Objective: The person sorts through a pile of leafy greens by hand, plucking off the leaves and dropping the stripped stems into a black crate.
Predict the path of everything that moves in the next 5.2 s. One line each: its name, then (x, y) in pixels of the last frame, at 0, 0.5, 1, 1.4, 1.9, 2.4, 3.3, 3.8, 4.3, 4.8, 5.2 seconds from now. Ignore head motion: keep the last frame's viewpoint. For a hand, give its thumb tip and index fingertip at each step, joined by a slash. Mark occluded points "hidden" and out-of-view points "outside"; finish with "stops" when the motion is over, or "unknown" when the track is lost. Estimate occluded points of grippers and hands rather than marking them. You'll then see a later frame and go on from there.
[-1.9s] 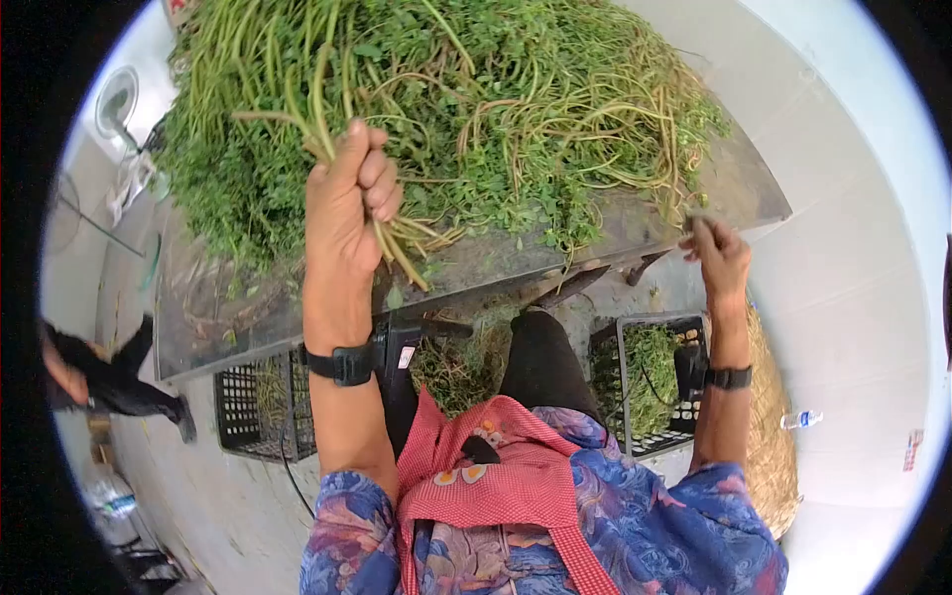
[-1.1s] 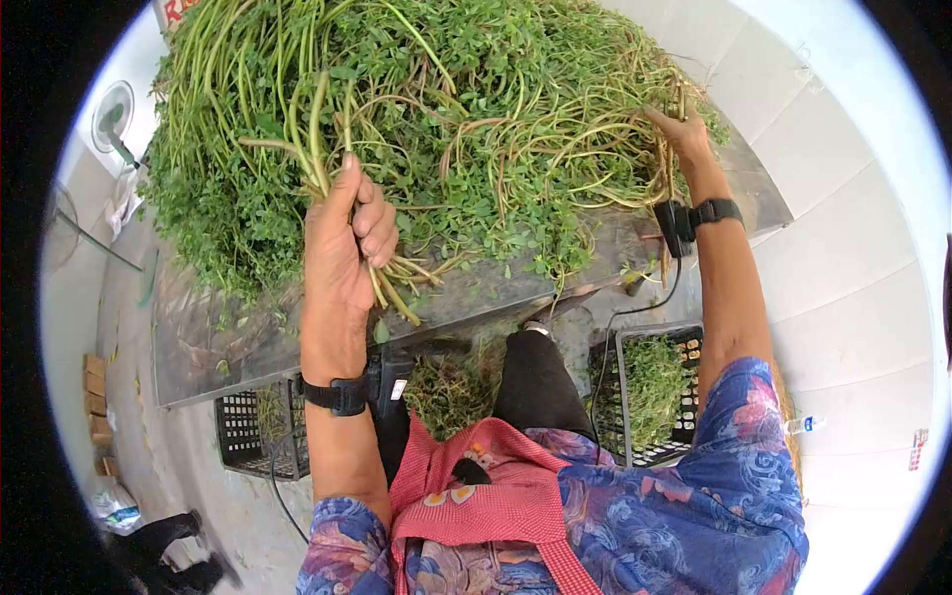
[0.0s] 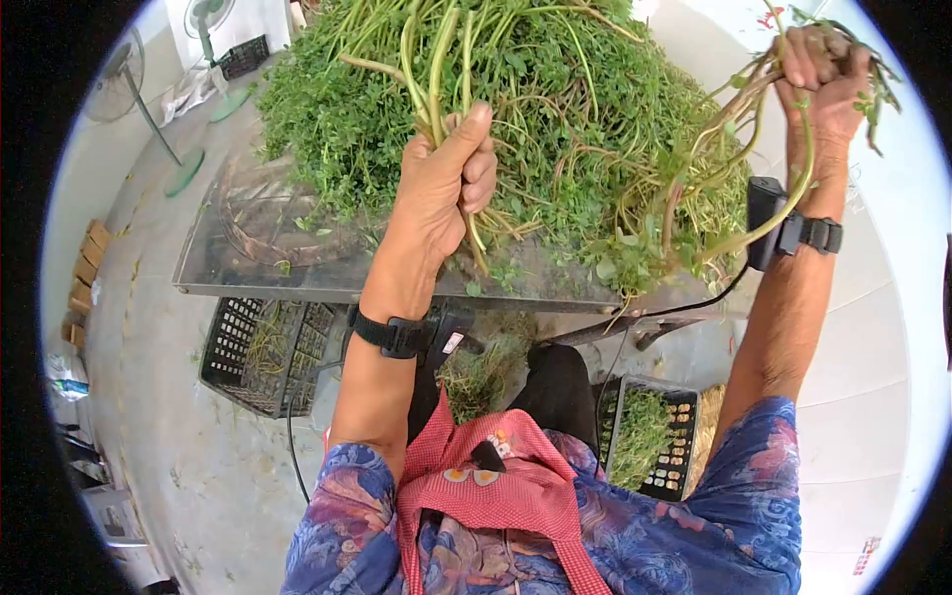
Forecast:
bundle of stripped green stems: (446, 149) (425, 151) (517, 140) (538, 161) (402, 142) (411, 142) (450, 156) (445, 162) (451, 153) (491, 153) (499, 148)
leafy plant clump with roots: (736, 134) (621, 121) (596, 149) (617, 153) (637, 147) (610, 128) (633, 151) (633, 151) (633, 151) (633, 151) (640, 134)
left hand: (482, 109)/(482, 144) (461, 113)/(477, 136) (534, 146)/(539, 112) (539, 186)/(544, 167) (432, 104)/(449, 101) (439, 116)/(469, 113) (494, 129)/(506, 130) (472, 126)/(485, 123) (488, 126)/(501, 124) (517, 113)/(527, 144) (518, 112)/(522, 158)
right hand: (857, 49)/(825, 41) (665, 22)/(649, 62) (598, 62)/(565, 72) (621, 45)/(617, 91) (623, 114)/(649, 98) (627, 88)/(632, 85) (543, 190)/(528, 196) (545, 260)/(524, 266) (541, 281)/(527, 283) (715, 219)/(704, 208) (678, 179)/(671, 183)

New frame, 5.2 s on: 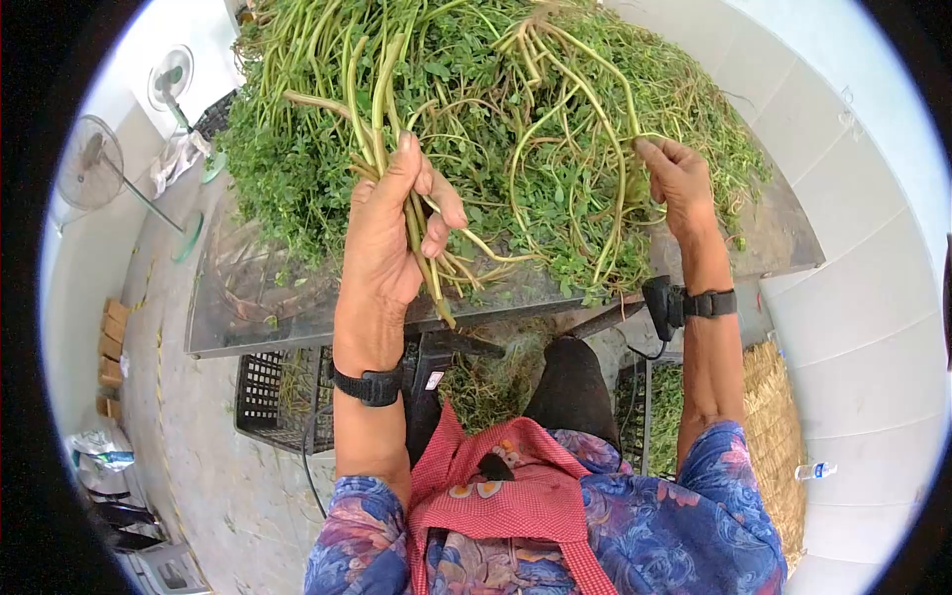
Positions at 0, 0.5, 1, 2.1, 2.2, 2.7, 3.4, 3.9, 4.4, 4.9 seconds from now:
bundle of stripped green stems: (393, 178) (418, 193) (425, 192) (447, 159) (417, 158) (271, 229) (343, 205) (384, 201) (403, 282) (426, 392)
leafy plant clump with roots: (577, 107) (588, 125) (559, 123) (505, 143) (504, 144) (634, 132) (647, 160) stops
left hand: (402, 136)/(420, 182) (434, 146)/(454, 182) (462, 158)/(464, 188) (478, 166)/(480, 172) (449, 156)/(455, 158) (244, 183)/(255, 172) (349, 164)/(374, 155) (412, 176)/(423, 143) (438, 249)/(459, 227) (456, 358)/(477, 331)
right hand: (638, 145)/(634, 151) (674, 146)/(670, 159) (579, 107)/(589, 104) (476, 132)/(496, 147) (472, 138)/(494, 143) (630, 100)/(645, 109) (422, 240)/(421, 243) (443, 167)/(429, 179) (575, 210)/(554, 229) (522, 428)/(515, 430)

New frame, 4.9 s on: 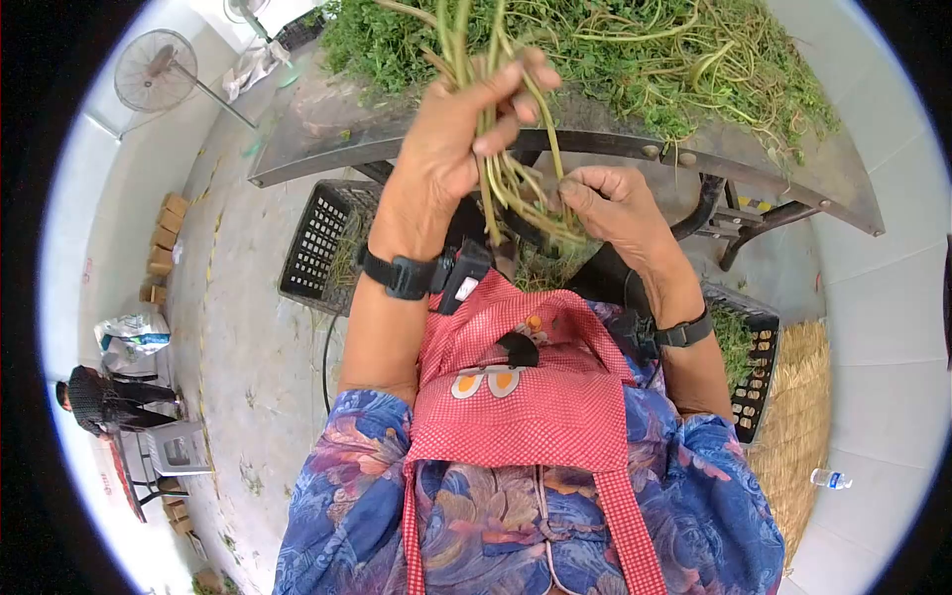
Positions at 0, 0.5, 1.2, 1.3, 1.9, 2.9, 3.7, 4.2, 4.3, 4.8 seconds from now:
bundle of stripped green stems: (479, 104) (507, 135) (455, 114) (464, 120) (481, 151) (394, 132) (414, 127) (442, 139) (442, 139) (454, 138)
handful of plucked leaves: hidden hidden (553, 291) (608, 257) hidden (479, 145) (556, 182) (569, 200) stops
left hand: (511, 64)/(533, 61) (550, 121)/(550, 130) (477, 71)/(484, 77) (478, 78)/(489, 88) (483, 107)/(503, 113) (378, 89)/(393, 90) (406, 75)/(425, 76) (434, 85)/(455, 87) (434, 86)/(453, 90) (467, 90)/(486, 98)
right hand: (563, 183)/(557, 201) (603, 177)/(583, 186) (545, 257)/(560, 270) (610, 201)/(606, 244) (538, 182)/(524, 195) (459, 121)/(447, 129) (556, 142)/(547, 154) (545, 171)/(539, 167) (535, 182)/(531, 177) (556, 161)/(541, 171)

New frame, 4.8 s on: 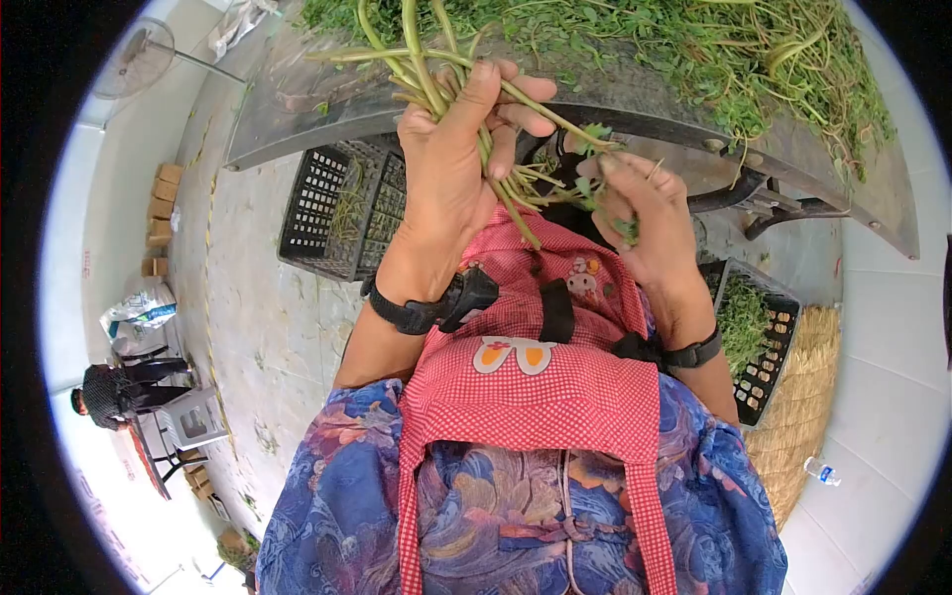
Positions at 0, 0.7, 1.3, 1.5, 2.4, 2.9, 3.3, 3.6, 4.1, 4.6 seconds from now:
bundle of stripped green stems: (464, 122) (450, 119) (435, 98) (432, 104) (257, 226) (297, 197) (336, 225) hidden hidden hidden
handful of plucked leaves: (626, 229) (683, 234) (595, 244) (588, 237) (646, 240) (645, 243) (671, 248) (756, 303) hidden hidden
left hand: (483, 65)/(512, 74) (445, 57)/(486, 61) (450, 58)/(493, 69) (454, 67)/(489, 77) (266, 213)/(275, 217) (292, 216)/(272, 205) (347, 267)/(339, 259) (384, 293)/(385, 298) (412, 258)/(416, 253) (452, 226)/(457, 223)
right hand: (607, 168)/(585, 175) (672, 174)/(650, 178) (591, 228)/(592, 214) (589, 214)/(597, 212) (641, 196)/(641, 213) (639, 199)/(640, 219) (668, 202)/(660, 206) (774, 284)/(759, 286) (824, 289)/(813, 283) (840, 48)/(823, 47)

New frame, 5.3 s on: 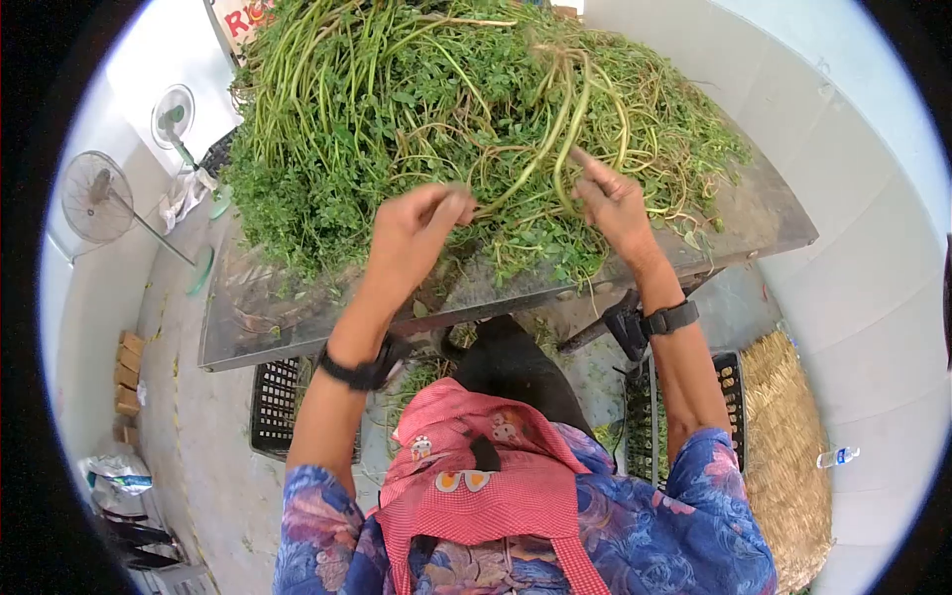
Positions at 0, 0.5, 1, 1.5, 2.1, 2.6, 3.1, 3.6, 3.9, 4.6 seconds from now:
leafy plant clump with roots: (573, 119) (552, 133) (510, 106) (594, 111) (635, 96) (629, 105) (647, 115) (617, 158) stops
small bunch of thick green stems: hidden hidden hidden hidden (571, 118) (483, 68) (427, 157) (452, 228) (470, 252) (452, 341)
left hand: (461, 202)/(470, 196) (568, 84)/(557, 106) (484, 30)/(499, 31) (613, 105)/(611, 106) (557, 137)/(561, 138) (482, 71)/(493, 80) (370, 70)/(391, 58) (384, 124)/(403, 110) (411, 179)/(438, 173) (430, 288)/(449, 287)
right hand: (581, 186)/(571, 152) (564, 218)/(530, 186) (648, 96)/(631, 90) (555, 52)/(562, 43) (633, 35)/(619, 30) (604, 25)/(592, 14) (650, 65)/(674, 59) (486, 249)/(468, 212) (492, 281)/(478, 271) (462, 338)/(462, 346)

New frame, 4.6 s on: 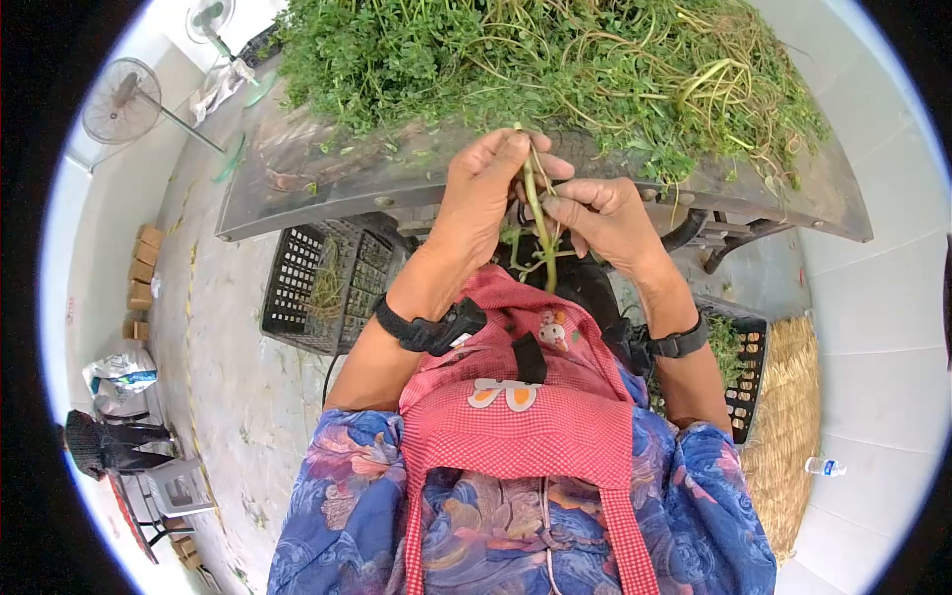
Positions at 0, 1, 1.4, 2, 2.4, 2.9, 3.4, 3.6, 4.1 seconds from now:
leafy plant clump with roots: (714, 82) (714, 82) (714, 82) (714, 82) (714, 82) (714, 82) (714, 82) (714, 82) (696, 73)
small bunch of thick green stems: (535, 205) (487, 246) (494, 245) (501, 262) (480, 254) (488, 252) (498, 244) (498, 234) (500, 221)
left hand: (527, 137)/(545, 145) (445, 132)/(462, 135) (447, 145)/(471, 156) (476, 156)/(506, 170) (455, 153)/(484, 169) (483, 158)/(478, 195) (493, 156)/(484, 195) (492, 152)/(479, 191) (509, 148)/(504, 182)
right hand: (548, 205)/(542, 216) (546, 281)/(524, 260) (543, 263)/(536, 259) (529, 260)/(523, 274) (627, 271)/(631, 269) (704, 226)/(717, 208) (637, 211)/(644, 197) (747, 114)/(738, 120) (736, 51)/(731, 54)

